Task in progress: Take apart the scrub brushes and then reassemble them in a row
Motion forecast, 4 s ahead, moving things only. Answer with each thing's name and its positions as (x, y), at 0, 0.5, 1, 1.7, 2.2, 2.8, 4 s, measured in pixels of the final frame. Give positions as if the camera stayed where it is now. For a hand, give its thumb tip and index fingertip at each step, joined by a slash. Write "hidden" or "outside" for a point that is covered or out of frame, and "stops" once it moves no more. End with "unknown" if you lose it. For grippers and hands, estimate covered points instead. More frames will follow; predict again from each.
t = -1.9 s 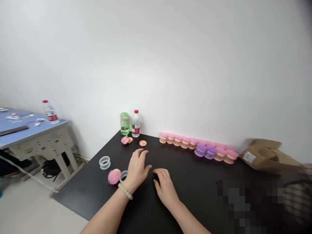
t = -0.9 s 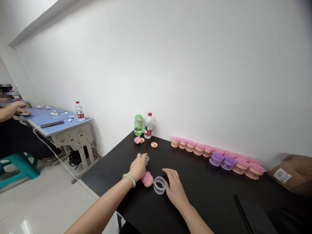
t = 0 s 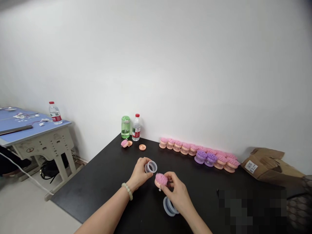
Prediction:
clear plastic brush body: (151, 167) (159, 176) (158, 174) (160, 177) (162, 178) (166, 176) (159, 177)
pink bristle brush head: (161, 181) (172, 171) (167, 174) (170, 179) (171, 181) (173, 178) (168, 178)
left hand: (149, 174)/(152, 165) (161, 186)/(161, 173) (166, 183)/(163, 172) (167, 182)/(164, 176) (169, 187)/(166, 177) (166, 187)/(165, 172) (165, 183)/(163, 170)
right hand: (162, 184)/(163, 179) (173, 173)/(174, 169) (168, 181)/(169, 168) (169, 185)/(169, 171) (168, 180)/(169, 175) (168, 178)/(171, 171) (161, 185)/(167, 169)

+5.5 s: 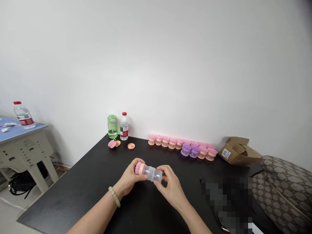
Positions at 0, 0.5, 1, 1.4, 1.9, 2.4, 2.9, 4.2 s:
clear plastic brush body: (148, 172) (143, 167) (139, 162) (140, 164) (141, 165) (150, 175) (150, 177) (154, 177)
clear plastic brush body: (157, 175) (159, 172) (137, 151) (117, 150) stops
pink bristle brush head: (139, 168) (136, 166) (131, 162) (132, 164) (133, 164) (142, 171) (143, 173) (145, 172)
peach round brush cap: (131, 146) (131, 146) (131, 146) (131, 147) (151, 169) (156, 178) (156, 181) (158, 180)
left hand: (150, 178)/(144, 165) (144, 173)/(139, 161) (139, 167)/(134, 158) (139, 170)/(135, 160) (144, 168)/(137, 161) (154, 180)/(148, 170) (156, 176)/(148, 176) (156, 184)/(149, 169)
right hand: (157, 181)/(156, 172) (161, 177)/(158, 166) (139, 153)/(135, 144) (128, 146)/(128, 143) (152, 173)/(147, 161) (156, 185)/(155, 172) (158, 186)/(155, 174) (160, 176)/(156, 172)

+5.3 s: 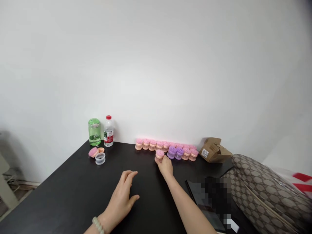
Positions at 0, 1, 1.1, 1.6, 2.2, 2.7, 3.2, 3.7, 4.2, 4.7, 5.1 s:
clear plastic brush body: (100, 159) (100, 159) (100, 159) (100, 159) (145, 209) (139, 193) (138, 194) (138, 203) (139, 202) (141, 204) (144, 204)
pink bristle brush head: (159, 153) (164, 149) stops
pink bristle brush head: (94, 152) hidden hidden (142, 185) (143, 179) stops
peach round brush cap: (158, 161) (163, 156) stops
peach round brush cap: (101, 150) (101, 150) (108, 151) (129, 156) (130, 162) (153, 195) (151, 196) (154, 193) (155, 194) (153, 197) (157, 198)
left hand: (133, 194)/(139, 173) (102, 150)/(100, 148) (108, 152)/(106, 150) (138, 179)/(139, 173) (142, 219)/(148, 207) (137, 200)/(141, 196) (142, 186)/(141, 174) (140, 205)/(144, 187) (133, 206)/(148, 188) (139, 210)/(147, 191) (142, 211)/(149, 195)
right hand: (158, 158)/(160, 156) (149, 180)/(152, 174) (149, 179)/(152, 174) (148, 174)/(148, 166) (128, 165)/(129, 160) (149, 201)/(149, 189) (144, 208)/(147, 194) (152, 199)/(151, 178) (157, 190)/(153, 182) (148, 214)/(147, 190) (148, 185)/(145, 169)

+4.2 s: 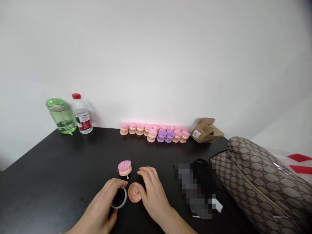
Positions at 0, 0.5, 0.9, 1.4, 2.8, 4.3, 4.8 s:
clear plastic brush body: (118, 197) (121, 200) (125, 200) (125, 206) (118, 209) (123, 202) (121, 200)
pink bristle brush head: (125, 168) (125, 168) (125, 168) (135, 168) (135, 207) (138, 198) (134, 201)
peach round brush cap: (135, 192) (132, 195) (139, 201) stops
left hand: (109, 207)/(126, 186) (116, 211)/(126, 189) (120, 211)/(128, 192) (120, 221)/(132, 201) (122, 231)/(122, 205) (119, 215)/(121, 198) (118, 199)/(120, 197)
right hand: (139, 182)/(136, 175) (128, 210)/(128, 184) (129, 180)/(125, 162) (133, 175)/(138, 167) outside/(128, 197) (128, 214)/(132, 189) (123, 220)/(130, 189)

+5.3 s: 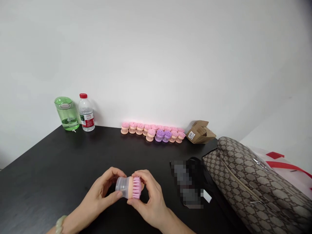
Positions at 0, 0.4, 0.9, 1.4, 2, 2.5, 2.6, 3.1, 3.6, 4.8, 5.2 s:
clear plastic brush body: (122, 187) (122, 188) (122, 187) (119, 191) (118, 194) (116, 197) (115, 194) (124, 179) (123, 180) (126, 185) (125, 186)
pink bristle brush head: (135, 187) (134, 189) (135, 187) (131, 190) (128, 193) (127, 194) (126, 190) (112, 177) (111, 179) (114, 184) (114, 184)
peach round brush cap: (142, 186) (142, 186) (142, 186) (142, 186) (142, 186) (142, 186) (142, 186) (135, 185) (133, 180) (130, 187) (130, 188)
left hand: (123, 189)/(124, 179) (125, 187)/(123, 181) (125, 192)/(124, 176) (126, 199)/(125, 181) (130, 205)/(129, 178) (126, 202)/(128, 176) (124, 198)/(127, 175) (123, 188)/(116, 170) (122, 186)/(118, 173) (126, 193)/(119, 180) (125, 190)/(119, 185)
right hand: (127, 200)/(134, 176) (125, 202)/(133, 177) (126, 200)/(134, 175) (127, 202)/(131, 175) (126, 206)/(128, 180) (128, 206)/(126, 183) (133, 196)/(131, 177) (133, 193)/(131, 176) (140, 184)/(132, 170) (129, 195)/(132, 179) (130, 193)/(128, 180)

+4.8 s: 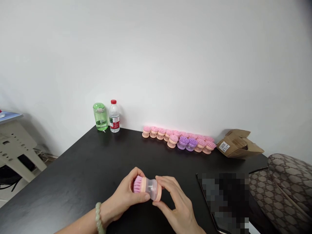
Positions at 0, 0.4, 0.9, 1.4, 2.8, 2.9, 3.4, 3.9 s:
clear plastic brush body: (152, 189) (151, 189) (151, 188) (153, 195) (152, 191) (151, 191) (147, 197) (149, 192)
pink bristle brush head: (140, 185) (140, 184) (140, 183) (143, 191) (139, 187) (139, 186) (137, 198) (138, 190)
peach round brush cap: (159, 191) (159, 192) (160, 190) (161, 198) (162, 193) (161, 195) (161, 200) (162, 196)
left hand: (152, 196)/(144, 182) (151, 193)/(145, 186) (151, 197)/(146, 180) (154, 207)/(150, 186) (152, 202)/(145, 184) (151, 197)/(145, 186) (148, 179)/(149, 199) (148, 179)/(148, 195)
right hand: (155, 199)/(157, 183) (156, 197)/(154, 184) (157, 205)/(155, 177) (158, 191)/(151, 183) (160, 207)/(155, 179) (159, 208)/(155, 181) (165, 205)/(154, 209) (157, 214)/(157, 184)

